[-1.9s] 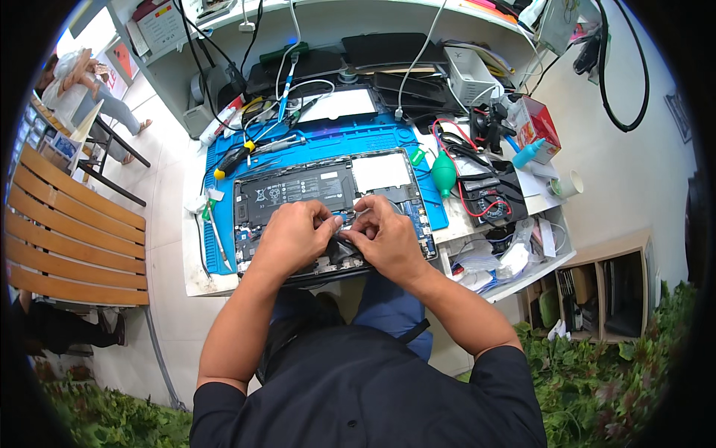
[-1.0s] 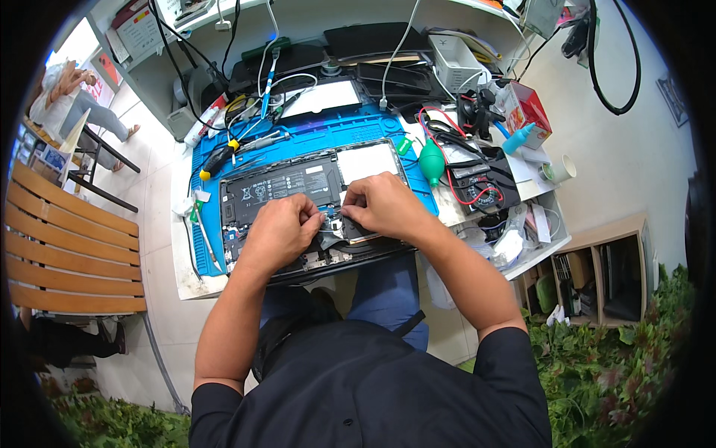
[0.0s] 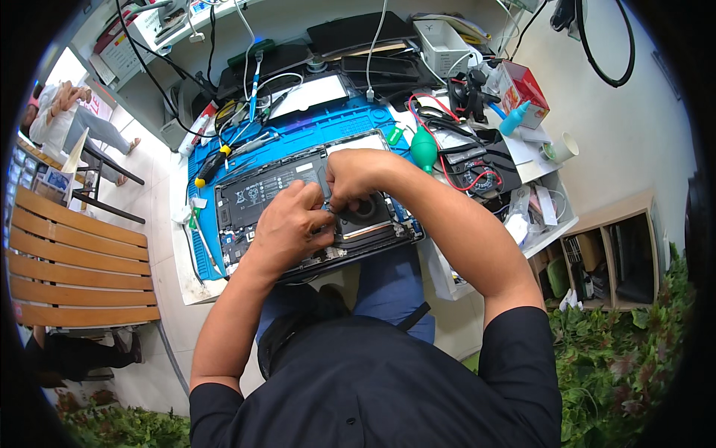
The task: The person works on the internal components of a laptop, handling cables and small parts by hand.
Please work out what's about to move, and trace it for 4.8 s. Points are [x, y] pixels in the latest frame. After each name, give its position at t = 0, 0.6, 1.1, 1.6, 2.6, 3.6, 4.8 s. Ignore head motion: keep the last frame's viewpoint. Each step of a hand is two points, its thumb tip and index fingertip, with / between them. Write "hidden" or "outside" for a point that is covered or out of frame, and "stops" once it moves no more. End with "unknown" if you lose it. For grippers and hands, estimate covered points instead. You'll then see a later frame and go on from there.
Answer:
thin antenna cable: [330, 209] [329, 208] [331, 209] [329, 211] [321, 222] [316, 217] [327, 215]
left hand: [326, 231]/[326, 225] [321, 226]/[318, 223] [324, 227]/[323, 220] [328, 220]/[323, 217] [310, 230]/[308, 220] [308, 213]/[309, 207] [300, 223]/[313, 215]
right hand: [338, 211]/[347, 202] [335, 210]/[347, 202] [340, 204]/[348, 203] [335, 208]/[343, 204] [329, 227]/[330, 220] [322, 226]/[319, 215] [332, 223]/[333, 218]

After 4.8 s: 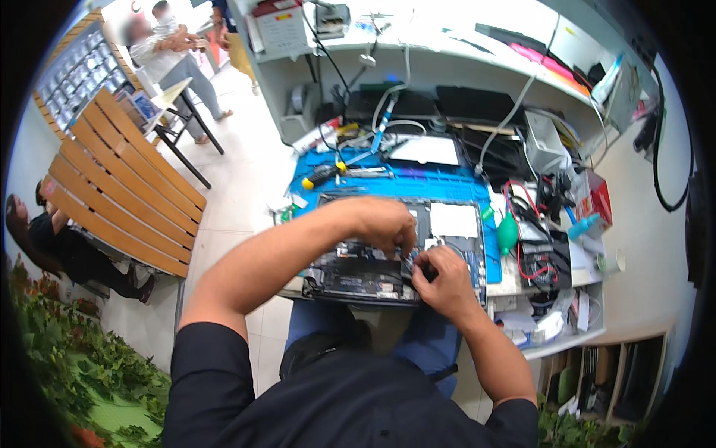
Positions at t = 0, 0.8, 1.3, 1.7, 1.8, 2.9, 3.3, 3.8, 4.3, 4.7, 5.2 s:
left hand: [384, 256]/[397, 254] [386, 256]/[391, 255] [382, 252]/[388, 253] [382, 254]/[389, 253] [382, 254]/[389, 252] [384, 258]/[387, 255] [384, 260]/[389, 256] [372, 252]/[385, 253] [300, 161]/[298, 159] [298, 149]/[298, 146] [398, 251]/[386, 256]

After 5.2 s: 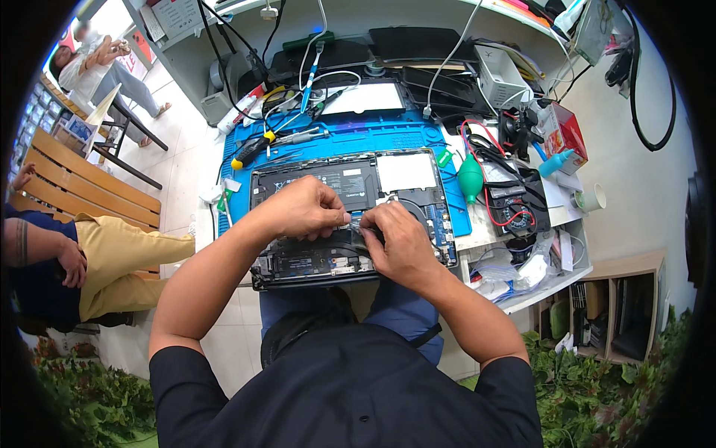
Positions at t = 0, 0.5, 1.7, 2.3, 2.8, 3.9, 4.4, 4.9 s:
left hand: [349, 219]/[339, 226] [352, 221]/[347, 224] [335, 229]/[340, 219] [334, 226]/[338, 218] [345, 229]/[345, 221] [353, 213]/[353, 222] [349, 219]/[347, 218] [347, 220]/[344, 216]
right hand: [367, 232]/[369, 226] [363, 230]/[368, 224] [361, 227]/[365, 226] [363, 227]/[367, 225] [362, 224]/[368, 223] [366, 220]/[370, 221] [367, 222]/[366, 214] [363, 249]/[367, 223]

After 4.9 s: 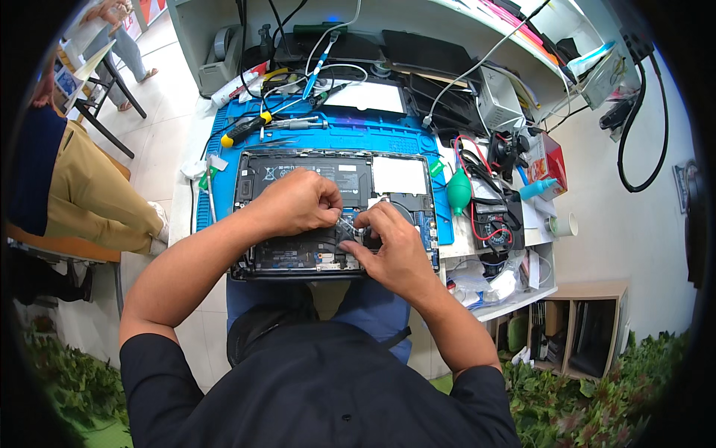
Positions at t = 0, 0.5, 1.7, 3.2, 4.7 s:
left hand: [333, 215]/[330, 210] [335, 214]/[331, 209] [334, 214]/[331, 208] [336, 215]/[333, 211] [312, 239]/[332, 224]
right hand: [348, 247]/[355, 220] [353, 258]/[351, 251] [338, 252]/[348, 240] [348, 222]/[353, 220] [346, 228]/[349, 229]

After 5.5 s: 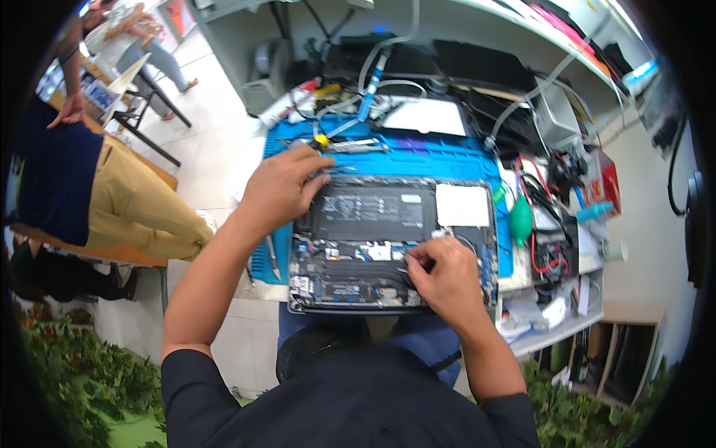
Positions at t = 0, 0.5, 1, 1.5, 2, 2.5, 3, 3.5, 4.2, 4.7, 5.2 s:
metal tweezers: [333, 169] [339, 159] [378, 236] [386, 247] stops
left hand: [319, 176]/[321, 162] [332, 161]/[330, 154] [375, 242]/[370, 231] [381, 253]/[383, 246] [377, 257]/[383, 249] stops
right hand: [411, 258]/[414, 259] [408, 261]/[412, 259] [409, 263]/[410, 261] [408, 264]/[410, 260] [409, 263]/[410, 259] [409, 261]/[411, 258] [408, 263]/[409, 260] [411, 263]/[414, 259] [411, 262]/[414, 256] [411, 266]/[407, 256] [413, 275]/[402, 257]

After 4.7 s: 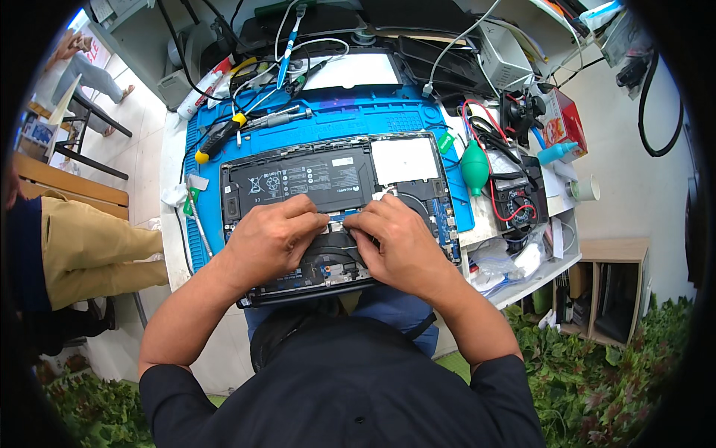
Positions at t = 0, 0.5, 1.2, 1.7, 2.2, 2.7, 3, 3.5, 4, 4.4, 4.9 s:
metal tweezers: [329, 220] [329, 220] [324, 219] [324, 219] [311, 221] [331, 231] [333, 218] [332, 215] [308, 199] [310, 211] [318, 229]
thin antenna cable: [345, 227] [343, 227] [343, 231] [348, 231] [361, 245] [358, 241] [352, 234] [348, 232] stops
left hand: [314, 234]/[327, 222] [315, 233]/[327, 222] [316, 227]/[324, 218] [317, 229]/[322, 220] [329, 245]/[320, 224] [335, 245]/[330, 235] [330, 234]/[329, 226] [334, 232]/[329, 220] [322, 217]/[313, 208] [324, 226]/[314, 208] [318, 238]/[315, 227]
right hand: [358, 236]/[351, 225] [361, 245]/[346, 227] [361, 245]/[345, 229] [362, 237]/[353, 224] [384, 244]/[382, 232] [379, 247]/[377, 239] [369, 246]/[366, 234] [359, 241]/[359, 232] stops

